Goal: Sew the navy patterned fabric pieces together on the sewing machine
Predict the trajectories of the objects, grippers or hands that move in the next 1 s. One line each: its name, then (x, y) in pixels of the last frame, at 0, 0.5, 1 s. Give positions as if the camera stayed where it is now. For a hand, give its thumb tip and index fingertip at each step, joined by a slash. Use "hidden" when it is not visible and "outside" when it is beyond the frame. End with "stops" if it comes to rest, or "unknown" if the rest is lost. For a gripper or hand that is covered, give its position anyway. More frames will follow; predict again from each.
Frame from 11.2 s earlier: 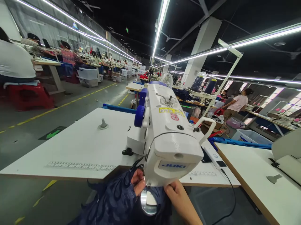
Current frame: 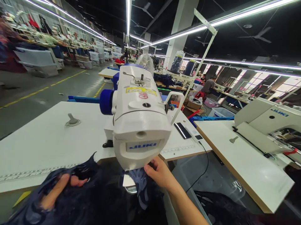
navy patterned fabric: (96, 194) (100, 198) (96, 216)
right hand: (145, 167)/(144, 163) (166, 190)/(163, 193) (139, 197)/(129, 196)

